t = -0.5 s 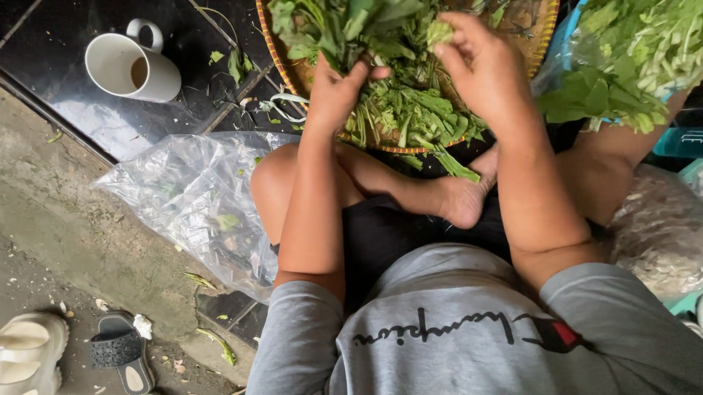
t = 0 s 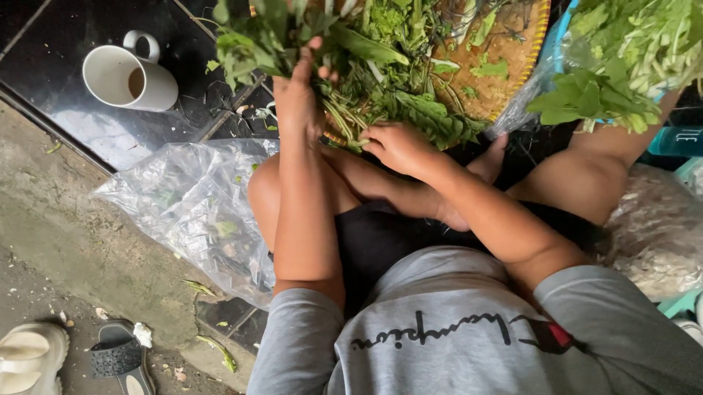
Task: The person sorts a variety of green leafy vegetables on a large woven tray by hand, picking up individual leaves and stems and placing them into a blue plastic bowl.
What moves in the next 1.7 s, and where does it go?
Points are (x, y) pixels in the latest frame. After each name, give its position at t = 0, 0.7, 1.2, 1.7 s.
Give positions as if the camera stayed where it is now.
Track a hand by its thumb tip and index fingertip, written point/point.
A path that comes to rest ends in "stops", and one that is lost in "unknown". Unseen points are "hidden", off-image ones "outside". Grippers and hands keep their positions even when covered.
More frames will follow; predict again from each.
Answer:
bunch of leafy greens with stems: (288, 46) (291, 59) (314, 52) (254, 55)
left hand: (307, 51)/(313, 40) (299, 50)/(300, 56) (335, 54)/(338, 54) (270, 43)/(281, 51)
right hand: (367, 142)/(369, 140) (443, 74)/(441, 70) (462, 31)/(462, 24) outside

